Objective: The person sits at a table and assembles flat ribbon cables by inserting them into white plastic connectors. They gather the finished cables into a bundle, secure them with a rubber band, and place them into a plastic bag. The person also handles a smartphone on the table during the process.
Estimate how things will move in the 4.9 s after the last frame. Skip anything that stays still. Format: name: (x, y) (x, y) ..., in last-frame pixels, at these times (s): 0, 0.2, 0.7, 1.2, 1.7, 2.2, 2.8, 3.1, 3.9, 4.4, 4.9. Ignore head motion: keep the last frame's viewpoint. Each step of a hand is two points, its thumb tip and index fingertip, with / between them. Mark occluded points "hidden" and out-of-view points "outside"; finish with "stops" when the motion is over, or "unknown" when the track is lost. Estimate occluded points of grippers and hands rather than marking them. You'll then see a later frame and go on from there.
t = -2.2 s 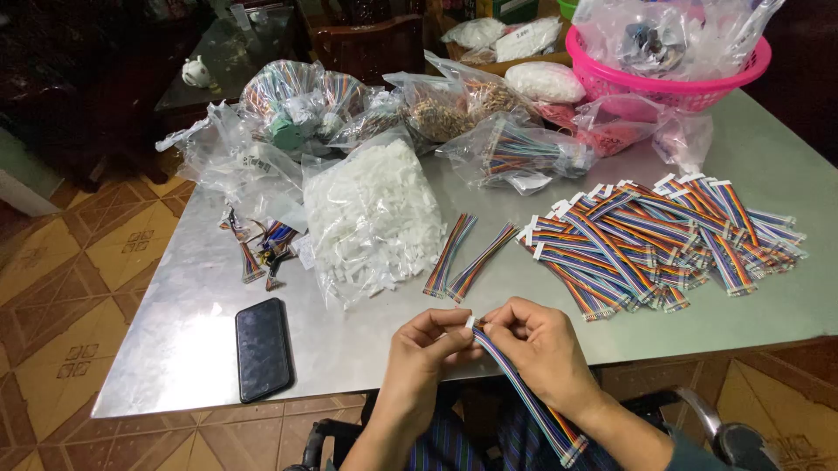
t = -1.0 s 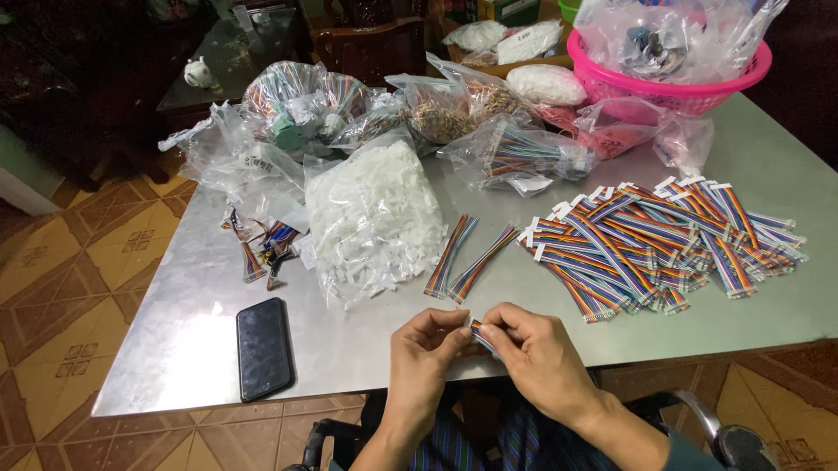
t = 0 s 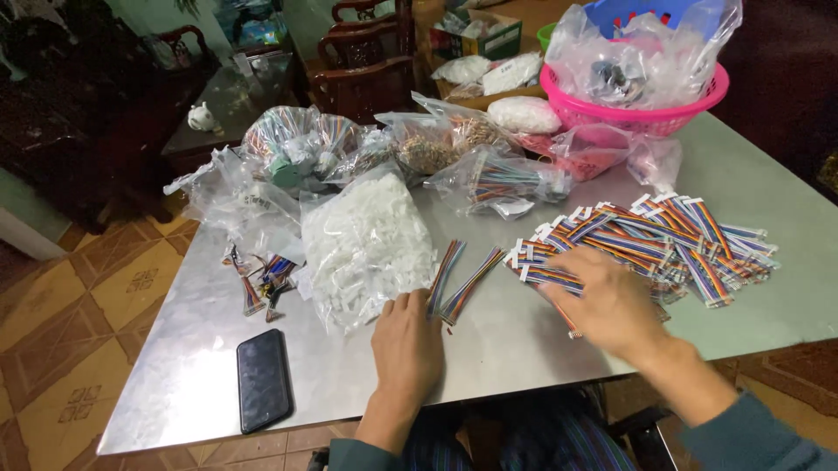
rainbow ribbon cable: (444, 272) (446, 277) (504, 312) (467, 314) (472, 319) (491, 339) (500, 377) (493, 419) (499, 400) (514, 386) (504, 361)
left hand: (431, 321)/(429, 299) (426, 318)/(433, 296) (507, 386)/(484, 367) (471, 368)/(468, 376) (471, 375)/(471, 382) (479, 395)/(466, 408) (480, 440)/(478, 444) (477, 361)/(473, 363) (459, 340)/(457, 360) (389, 321)/(392, 310) (409, 330)/(413, 316)
right hand: (545, 286)/(550, 265) (518, 331)/(517, 312) (479, 329)/(486, 333) (468, 361)/(469, 368) (465, 364)/(464, 359) (465, 361)/(469, 366) (490, 337)/(490, 343) (465, 369)/(470, 388) (464, 355)/(470, 374) (476, 344)/(475, 357) (473, 346)/(481, 362)

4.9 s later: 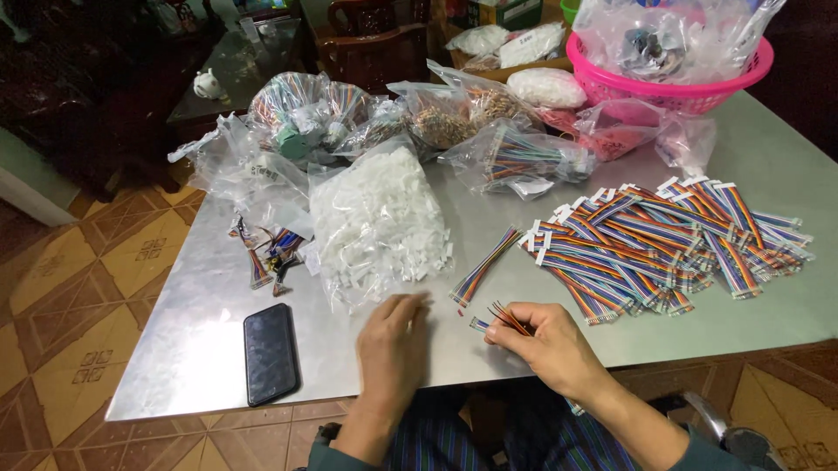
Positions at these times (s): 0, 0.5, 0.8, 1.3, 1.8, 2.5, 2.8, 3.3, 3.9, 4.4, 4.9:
rainbow ribbon cable: (521, 347) (507, 334) (508, 336) (508, 335) (510, 335) (547, 376) (502, 336) (500, 336) (492, 333) (486, 336) (485, 342)
left hand: (423, 310)/(427, 296) (464, 320)/(471, 308) (467, 321)/(475, 311) (465, 320)/(471, 309) (468, 322)/(473, 312) (475, 334)/(479, 317) (471, 331)/(475, 317) (471, 330)/(471, 314) (470, 327)/(470, 313) (469, 322)/(475, 342) (469, 329)/(468, 350)
right hand: (488, 330)/(495, 346) (487, 334)/(497, 349) (487, 334)/(489, 348) (486, 333)/(490, 349) (487, 333)/(502, 354) (495, 340)/(494, 352) (488, 327)/(501, 355) (483, 330)/(491, 353) (480, 333)/(479, 346) (478, 335)/(475, 345) (477, 346)/(493, 364)

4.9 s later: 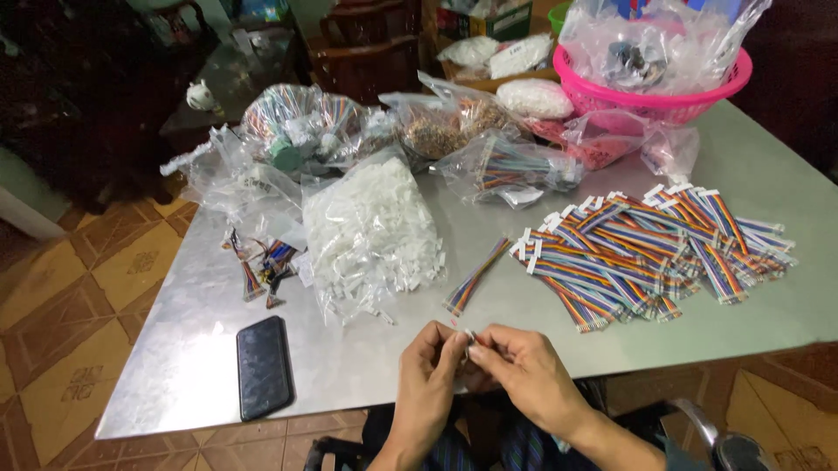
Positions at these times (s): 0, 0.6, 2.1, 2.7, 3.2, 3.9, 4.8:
rainbow ribbon cable: (478, 347) (472, 323) (501, 401) (503, 396) (509, 376) (516, 390) (516, 394)
white plastic connector: (469, 335) (446, 263) (439, 360) (445, 349) (450, 340) (454, 334) (459, 334)
left hand: (462, 334)/(461, 355) (497, 379)/(489, 387) (454, 330)/(452, 344) (459, 335)/(455, 347) (453, 341)/(457, 340) (452, 331)/(457, 325) (467, 339)/(463, 328)
right hand: (470, 351)/(487, 369) (473, 366)/(480, 372) (465, 347)/(467, 357) (467, 347)/(469, 361) (478, 328)/(476, 338) (474, 336)/(471, 347) (479, 340)/(485, 356)

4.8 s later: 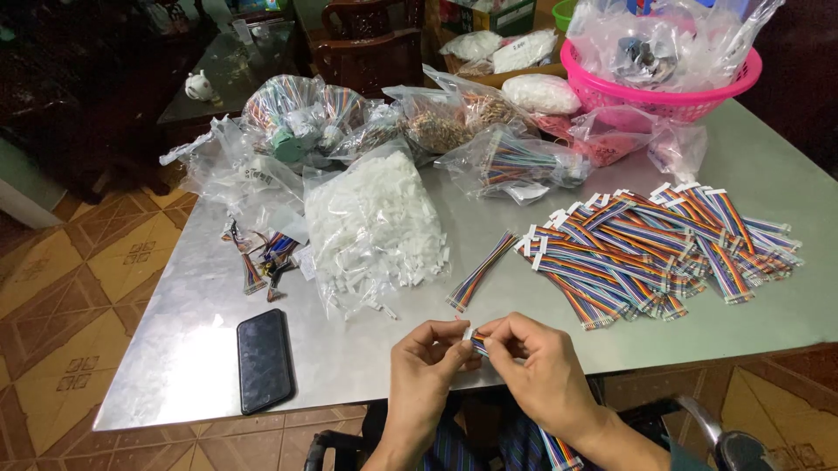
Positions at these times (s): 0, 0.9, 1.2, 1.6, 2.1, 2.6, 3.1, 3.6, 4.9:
rainbow ribbon cable: (526, 396) (530, 390) (527, 392) (536, 337) (605, 272) stops
rainbow ribbon cable: (482, 270) (482, 270) (482, 270) (482, 270) (479, 273) (490, 296) (494, 310) (506, 335) (515, 352)
white plastic connector: (467, 335) (463, 335) (464, 337) (478, 307) (542, 261) stops
left hand: (474, 340)/(470, 328) (467, 341)/(464, 329) (469, 341)/(468, 332) (465, 332)/(470, 308) (455, 311)/(465, 301) (491, 351)/(473, 316) (489, 364)/(459, 312) (496, 393)/(467, 323) (482, 332)/(477, 343)
right hand: (486, 341)/(492, 356) (480, 338)/(483, 356) (479, 340)/(480, 354) (518, 338)/(511, 336) (554, 312)/(555, 291) (484, 345)/(487, 352) (483, 350)/(481, 348) (482, 346)/(493, 357) (487, 347)/(500, 365)

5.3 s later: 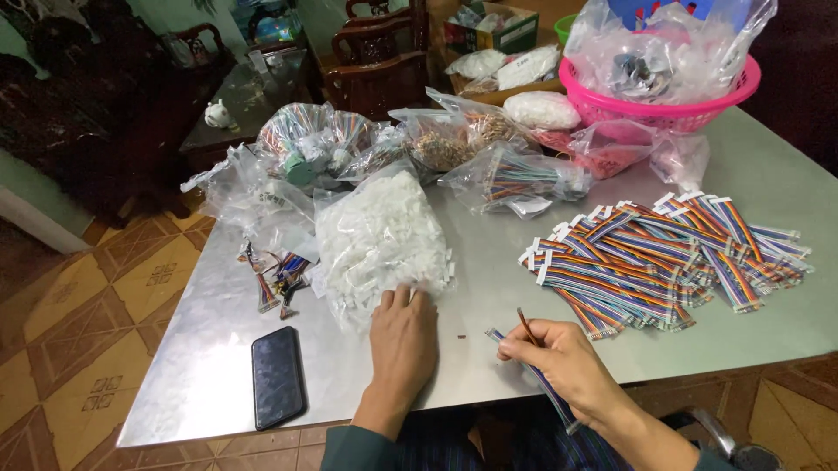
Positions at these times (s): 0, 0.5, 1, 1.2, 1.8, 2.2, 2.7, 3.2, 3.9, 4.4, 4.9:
rainbow ribbon cable: (538, 373) (539, 377) (520, 352) (512, 354) (511, 358) (519, 360) (536, 385) (527, 377) (504, 361) (493, 361) (492, 362)
white plastic connector: hidden hidden (465, 339) (473, 346) (477, 350) stops
left hand: (427, 308)/(425, 308) (435, 336)/(426, 315) (465, 344)/(471, 333) (472, 345)/(478, 337) (473, 347)/(479, 337) (477, 352)/(483, 343) (481, 365)/(485, 348) (480, 361)/(484, 345) (479, 359)/(481, 343) (473, 348)/(478, 368) (470, 353)/(474, 375)
right hand: (501, 343)/(501, 352) (502, 347)/(503, 357) (497, 355)/(510, 367) (495, 358)/(489, 366) (490, 362)/(505, 375) (499, 363)/(513, 381) (495, 369)/(499, 381) (492, 361)/(494, 376) (487, 363)/(490, 380) (484, 362)/(500, 383) (480, 365)/(492, 384)

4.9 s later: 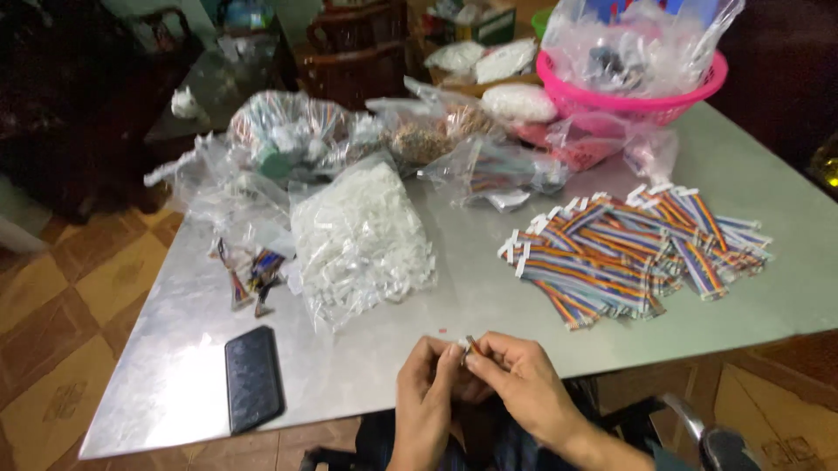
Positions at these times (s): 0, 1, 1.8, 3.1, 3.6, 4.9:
rainbow ribbon cable: (477, 355) (503, 369) (507, 414) (521, 401) (521, 402) (510, 388)
white plastic connector: (465, 347) (487, 304) (461, 375) (459, 347) (461, 348) (466, 345)
left hand: (455, 345)/(459, 367) (522, 431)/(510, 445) (469, 352)/(463, 362) (455, 347)/(461, 337) (455, 346)/(462, 339) (468, 353)/(468, 340)
right hand: (464, 357)/(476, 376) (500, 325)/(503, 334) (470, 367)/(484, 382) (481, 346)/(479, 359) (477, 350)/(477, 363) (483, 351)/(487, 364)

